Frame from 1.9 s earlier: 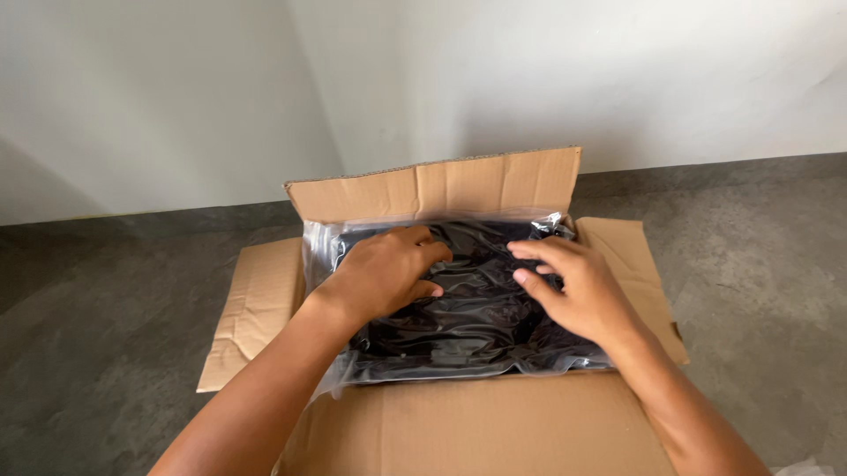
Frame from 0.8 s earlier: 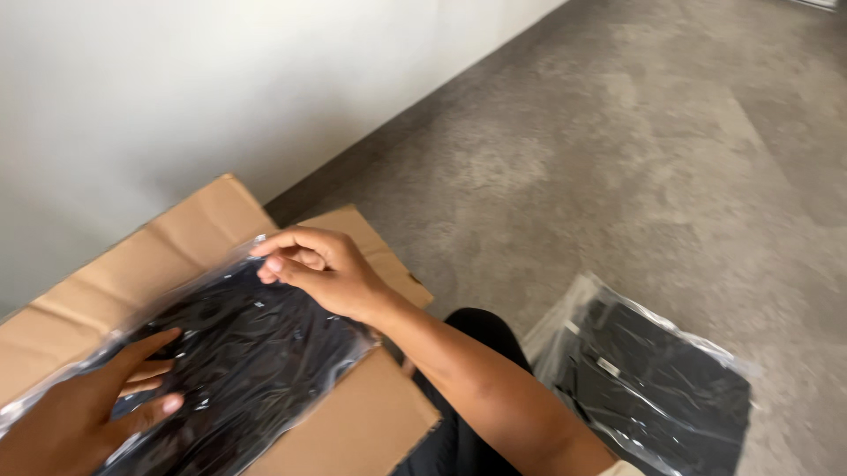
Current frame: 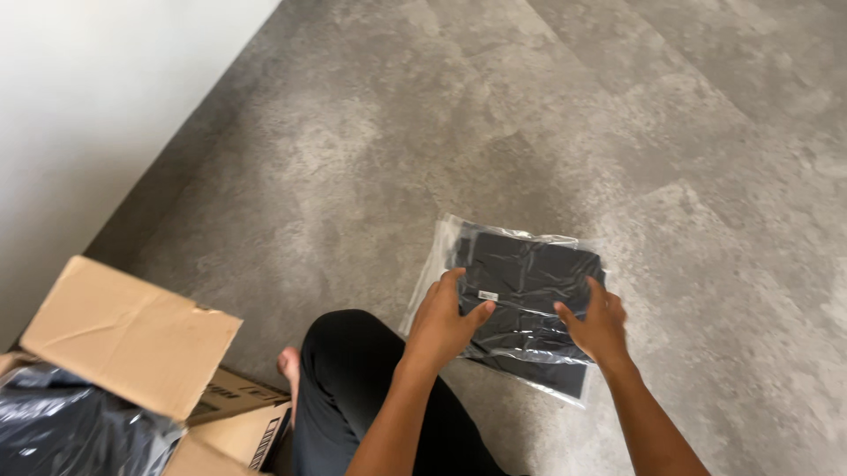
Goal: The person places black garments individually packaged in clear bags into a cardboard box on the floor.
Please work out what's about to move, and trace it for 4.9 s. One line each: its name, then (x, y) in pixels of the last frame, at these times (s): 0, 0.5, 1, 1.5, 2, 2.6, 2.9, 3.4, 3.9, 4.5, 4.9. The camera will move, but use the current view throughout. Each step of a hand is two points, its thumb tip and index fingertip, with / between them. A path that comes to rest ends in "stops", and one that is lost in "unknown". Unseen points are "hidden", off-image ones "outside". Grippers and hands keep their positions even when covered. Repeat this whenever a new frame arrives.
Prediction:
black garment in clear zip bag: (529, 294) (538, 293) (546, 304) (542, 308) (555, 317) (564, 337) (569, 324) (570, 283) (428, 228) (343, 234) (288, 272)
left hand: (494, 307)/(460, 273) (474, 303)/(442, 278) (455, 291)/(459, 282) (478, 294)/(461, 289) (481, 299)/(484, 292) (469, 315)/(493, 273) (479, 290)/(492, 269) (456, 255)/(468, 224) (260, 265)/(265, 203) (32, 363)/(27, 273) (42, 422)/outside
right hand: (555, 306)/(585, 282) (608, 335)/(612, 326) (618, 349)/(621, 347) (610, 340)/(617, 333) (623, 336)/(632, 335) (617, 348)/(614, 347) (625, 339)/(623, 330) (638, 302)/(631, 284) (511, 229)/(504, 207) (468, 199)/(457, 175) (379, 212)/(371, 192)

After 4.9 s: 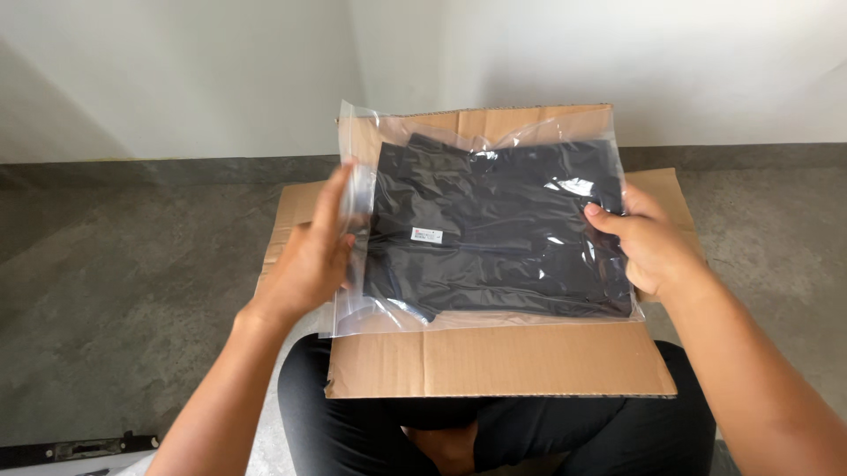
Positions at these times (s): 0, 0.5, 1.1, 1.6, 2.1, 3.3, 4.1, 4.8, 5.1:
black garment in clear zip bag: (492, 227) (337, 257) (241, 326) (244, 338) (236, 326) (305, 292) hidden hidden hidden
flat dark garment in clear zip bag: hidden hidden hidden hidden hidden (635, 357) (641, 366) (635, 377) (631, 379)
left hand: (348, 239)/(350, 167) (189, 324)/(186, 295) (159, 444)/(145, 354) (165, 456)/(153, 362) (173, 426)/(163, 352) (612, 328)/(592, 307) (562, 310)/(562, 317) (574, 315)/(572, 316) (570, 317)/(568, 319)
right hand: (587, 210)/(585, 194) (389, 211)/(400, 145) (291, 367)/(233, 290) (299, 379)/(242, 301) (274, 341)/(245, 298) (657, 430)/(699, 407) (684, 432)/(714, 423) (589, 306)/(577, 296) (583, 312)/(583, 304)

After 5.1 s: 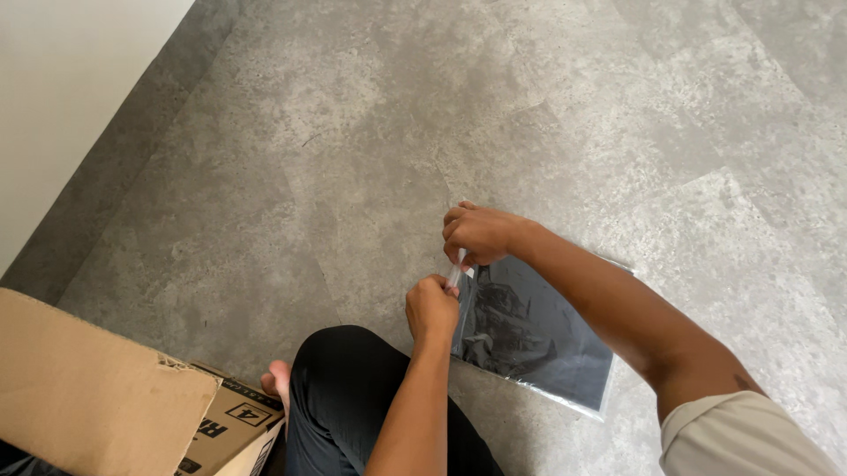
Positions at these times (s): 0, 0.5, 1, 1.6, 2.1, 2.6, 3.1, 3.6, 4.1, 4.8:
right hand: (464, 275)/(460, 265) (458, 280)/(456, 274) (458, 281)/(459, 272) (450, 284)/(455, 274) (456, 261)/(459, 251) (449, 265)/(452, 255) (455, 236)/(461, 226) (460, 229)/(464, 222) (463, 225)/(469, 218) (597, 342)/(634, 334)

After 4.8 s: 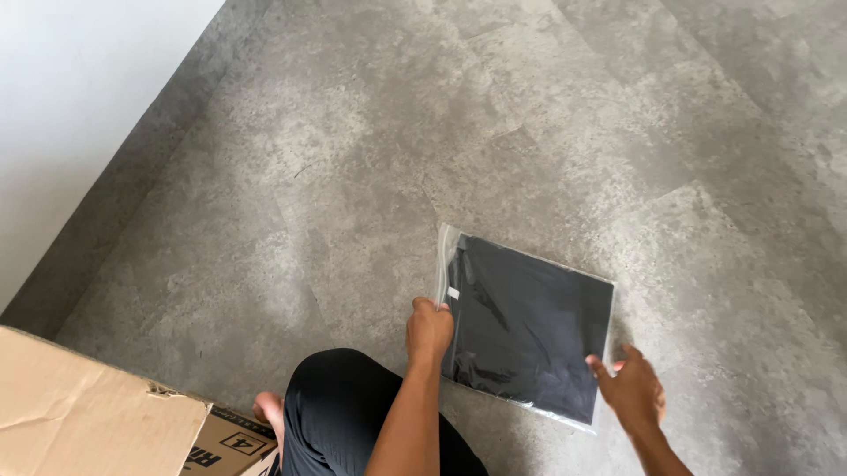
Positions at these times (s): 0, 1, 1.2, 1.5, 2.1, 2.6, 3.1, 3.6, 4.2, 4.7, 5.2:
flat dark garment in clear zip bag: (527, 328) (537, 304) outside (266, 308) outside outside outside outside outside stops
left hand: (438, 307)/(433, 308) (421, 397)/(435, 308) outside/(301, 459) unknown
right hand: (589, 354)/(625, 345) (614, 279)/(608, 275) unknown

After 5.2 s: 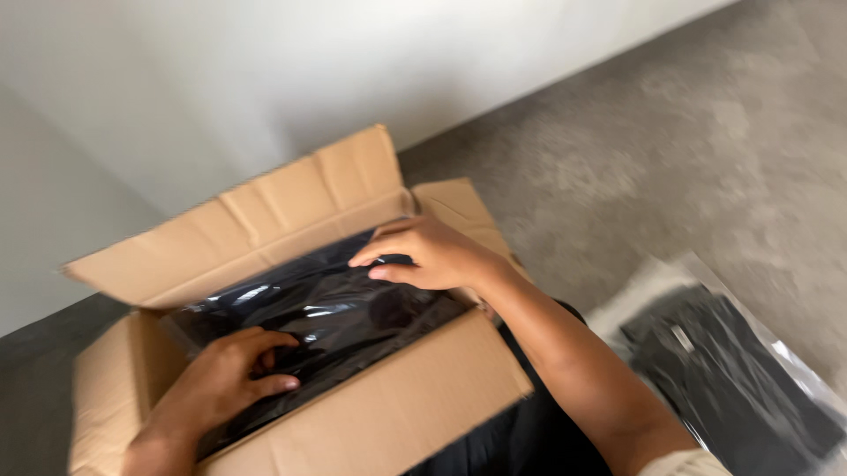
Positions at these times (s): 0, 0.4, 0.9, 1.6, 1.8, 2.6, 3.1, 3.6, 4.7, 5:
wrinkled black garment in clear bag: (728, 390) (728, 390) (728, 390) (729, 379) (733, 387) (725, 388) (720, 393) (737, 381) (718, 386) (707, 389)
left hand: (294, 385)/(295, 347) (467, 334)/(462, 321) (699, 343)/(690, 314) (635, 336)/(621, 315) (642, 352)/(627, 342) (637, 331)/(625, 306) (639, 327)/(639, 322) (656, 312)/(649, 290) (667, 330)/(656, 294) (624, 322)/(618, 320)
right hand: (371, 270)/(351, 257) (503, 306)/(470, 295) (708, 373)/(710, 363) (786, 443)/(805, 462) (805, 451)/(830, 462) (797, 432)/(802, 437) (788, 447)/(802, 439) (833, 427)/outside (798, 427)/(808, 423) (789, 448)/(807, 461)

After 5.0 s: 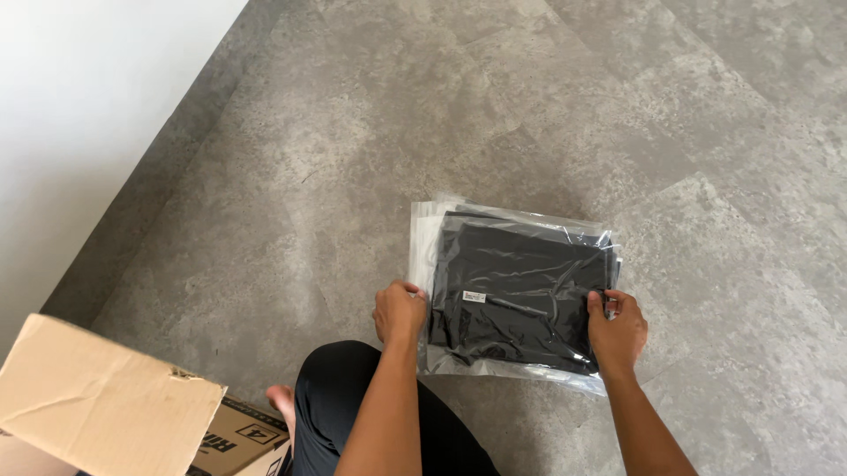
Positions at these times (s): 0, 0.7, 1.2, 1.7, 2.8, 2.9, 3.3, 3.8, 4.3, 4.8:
wrinkled black garment in clear bag: (519, 296) (524, 310) (531, 310) (546, 304) outside outside outside outside outside outside
left hand: (420, 296)/(416, 295) (406, 299)/(408, 295) (417, 298)/(412, 312) (404, 294)/(407, 297) outside outside outside outside outside outside
right hand: (592, 299)/(608, 299) (601, 307)/(608, 310) (598, 320)/(599, 295) (628, 297)/(634, 265) (23, 466)/outside outside outside outside outside outside

